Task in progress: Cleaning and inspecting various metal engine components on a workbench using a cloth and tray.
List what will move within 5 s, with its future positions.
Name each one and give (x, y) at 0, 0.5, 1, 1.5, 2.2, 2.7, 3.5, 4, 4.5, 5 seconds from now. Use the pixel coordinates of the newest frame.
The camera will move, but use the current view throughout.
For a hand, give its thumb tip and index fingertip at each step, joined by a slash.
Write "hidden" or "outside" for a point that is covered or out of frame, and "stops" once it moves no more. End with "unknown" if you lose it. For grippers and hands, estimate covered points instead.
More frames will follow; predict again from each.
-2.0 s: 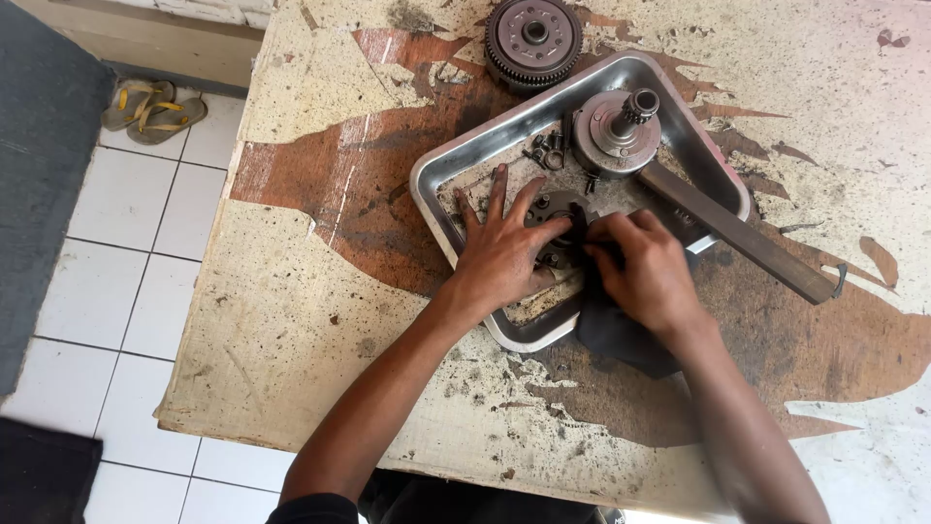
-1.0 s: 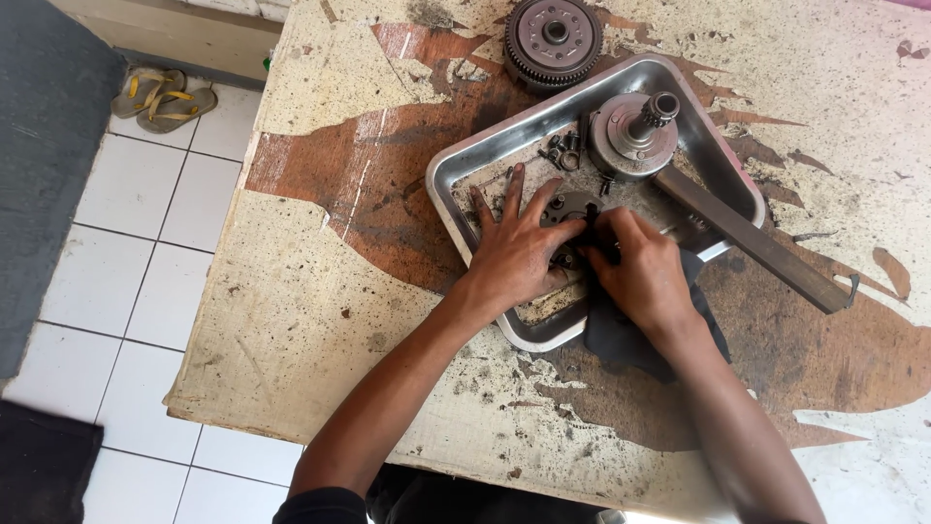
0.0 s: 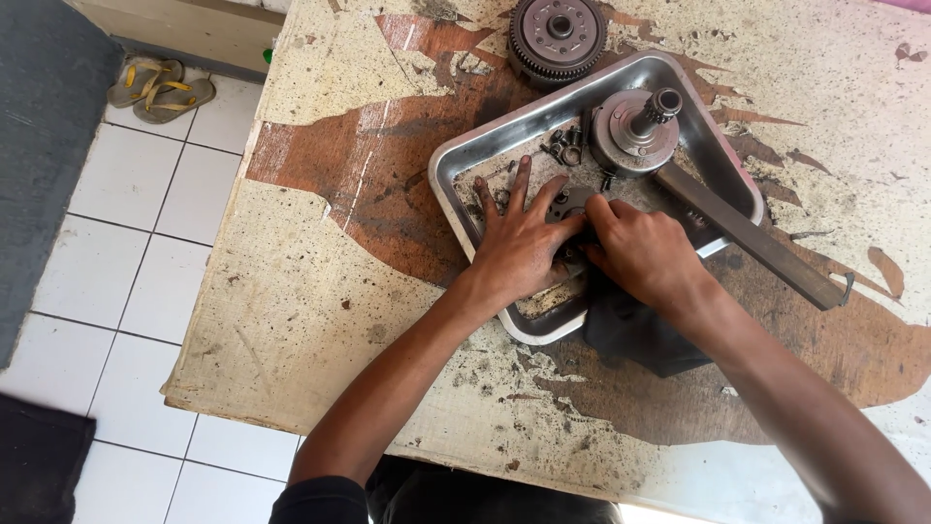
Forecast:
right hand: (591, 244)/(604, 222) (598, 242)/(615, 212) (646, 246)/(645, 224) (592, 272)/(595, 263) (660, 233)/(658, 214) (628, 260)/(619, 242) (591, 229)/(594, 201) (605, 224)/(608, 198) (623, 230)/(628, 210) (606, 267)/(593, 254)

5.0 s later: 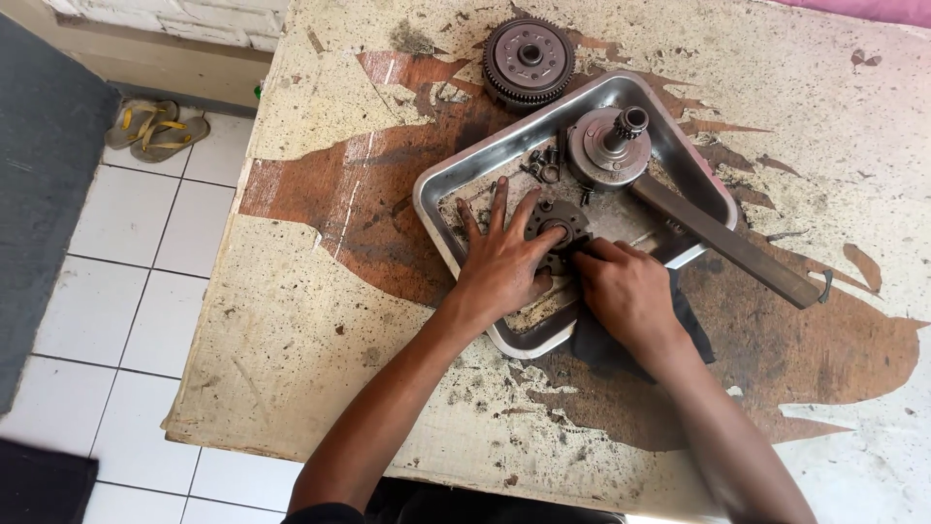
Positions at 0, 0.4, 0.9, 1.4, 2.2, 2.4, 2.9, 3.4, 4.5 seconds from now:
round metal clutch cover plate with center bearing: (556, 234) (554, 235) (558, 239) (549, 237) (561, 191) (558, 215) (570, 232) (563, 241) (558, 251)
black cleaning cloth: (626, 329) (626, 322) (625, 321) (636, 321) (659, 316) (651, 315) (635, 324) (626, 321) (626, 337)
left hand: (535, 280)/(557, 228) (541, 279)/(557, 231) (542, 278)/(558, 232) (540, 281)/(548, 226) (546, 213)/(550, 185) (541, 226)/(549, 205) (528, 223)/(537, 225) (554, 290)/(543, 185) (558, 293)/(538, 210)
right hand: (588, 276)/(575, 264) (623, 243)/(607, 223) (610, 253)/(589, 235) (624, 248)/(604, 232) (648, 218)/(660, 185) (650, 209)/(651, 186) (613, 220)/(597, 229) (604, 230)/(591, 243) (601, 277)/(581, 259)

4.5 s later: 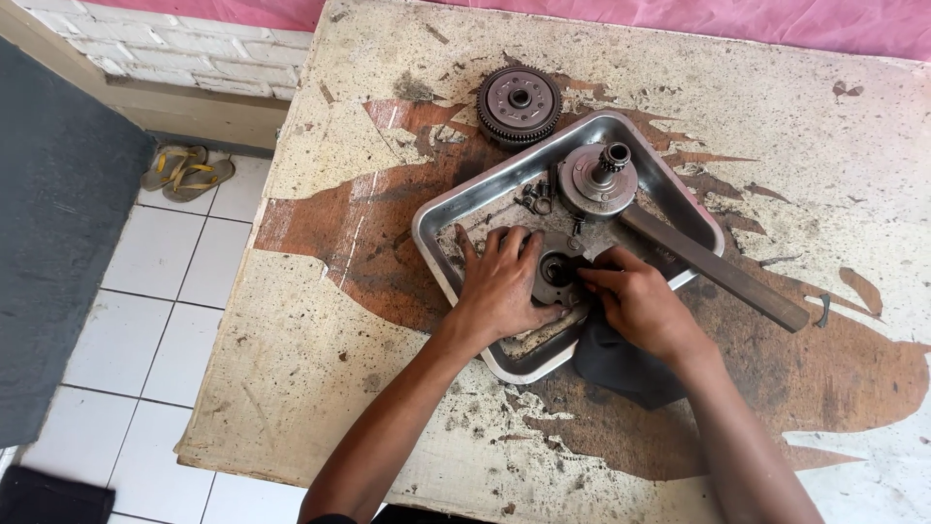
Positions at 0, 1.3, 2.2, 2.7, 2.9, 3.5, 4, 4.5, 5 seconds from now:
left hand: (558, 311)/(537, 232) (563, 307)/(537, 236) (555, 313)/(541, 233) (561, 311)/(545, 234) (562, 311)/(547, 235) (569, 311)/(547, 233) (573, 316)/(549, 239) stops
right hand: (599, 295)/(579, 278) (588, 309)/(572, 300) (580, 285)/(578, 277) (583, 285)/(583, 285) (563, 290)/(565, 290) (574, 261)/(578, 266) (599, 278)/(593, 264) (581, 268)/(579, 254) (563, 266)/(567, 269)

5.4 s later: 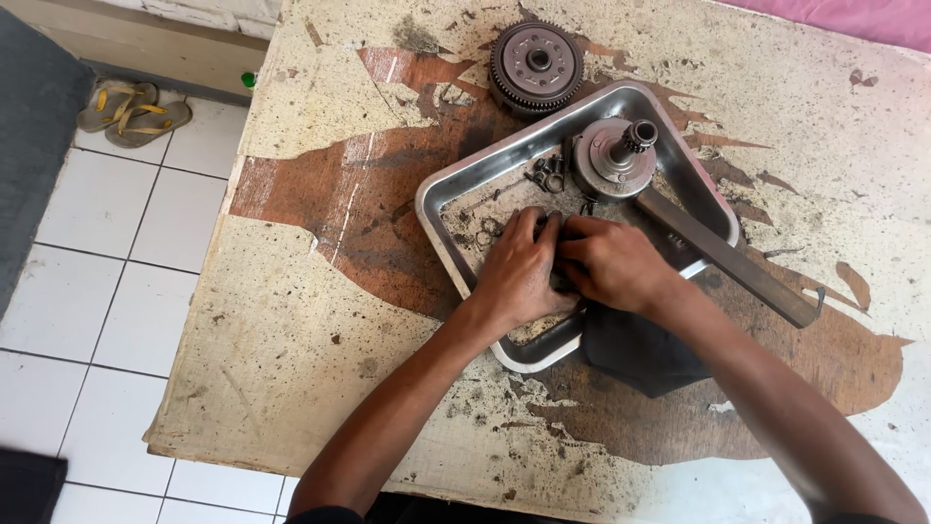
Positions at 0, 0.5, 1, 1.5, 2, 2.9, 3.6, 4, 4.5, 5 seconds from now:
right hand: (568, 273)/(571, 266) (584, 274)/(574, 273) (575, 253)/(578, 247) (577, 264)/(562, 263) (581, 280)/(559, 257) (571, 290)/(582, 256) (594, 288)/(557, 256) (620, 249)/(625, 217) (594, 273)/(585, 268) (596, 260)/(590, 253)

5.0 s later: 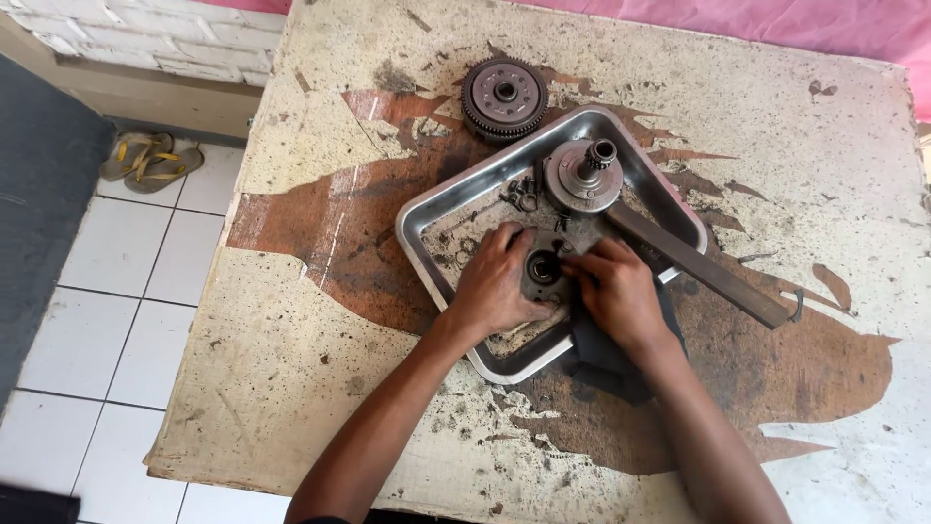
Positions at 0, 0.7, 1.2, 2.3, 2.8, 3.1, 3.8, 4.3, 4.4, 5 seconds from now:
right hand: (572, 273)/(566, 266) (588, 278)/(579, 270) (594, 264)/(589, 255) (578, 261)/(576, 253) (576, 272)/(571, 262) (572, 258)/(568, 248) (582, 277)/(565, 273) (590, 279)/(572, 276) (580, 270)/(567, 265) (569, 264)/(561, 259)

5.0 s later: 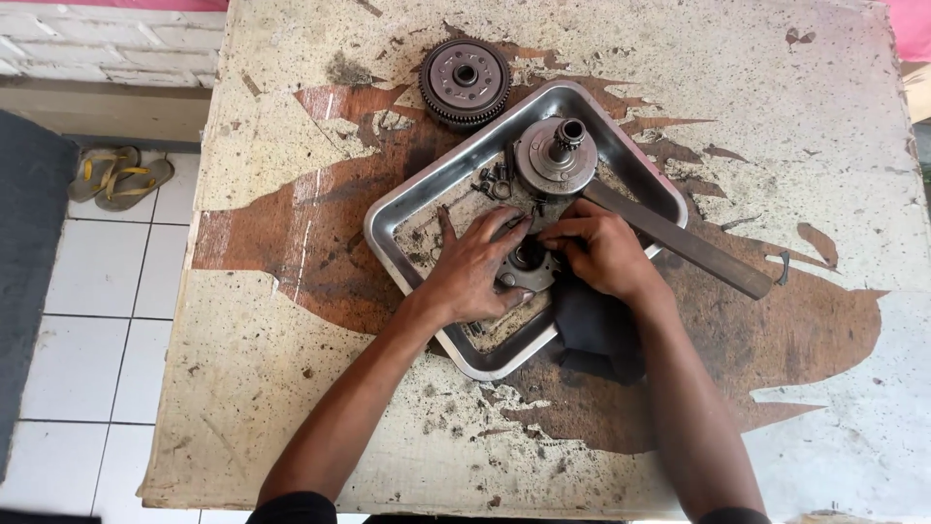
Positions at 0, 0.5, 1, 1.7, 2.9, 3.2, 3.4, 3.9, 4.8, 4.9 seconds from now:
black cleaning cloth: (596, 326) (594, 314) (613, 322) (613, 314) (610, 326) (603, 329) (615, 317) (613, 320) (609, 327) (602, 326)
left hand: (522, 295)/(526, 221) (521, 295)/(531, 220) (524, 290)/(528, 216) (523, 291)/(527, 222) (521, 293)/(518, 200) (518, 294)/(521, 200) (519, 293)/(524, 194) (539, 291)/(505, 208) (529, 288)/(514, 209) (527, 290)/(515, 211)
right hand: (551, 246)/(542, 241) (564, 231)/(556, 226) (569, 273)/(559, 268) (587, 233)/(583, 229) (533, 254)/(532, 243) (558, 271)/(539, 254) (602, 240)/(590, 224) (587, 257)/(576, 257) (566, 266)/(556, 254) (558, 250)/(548, 236)

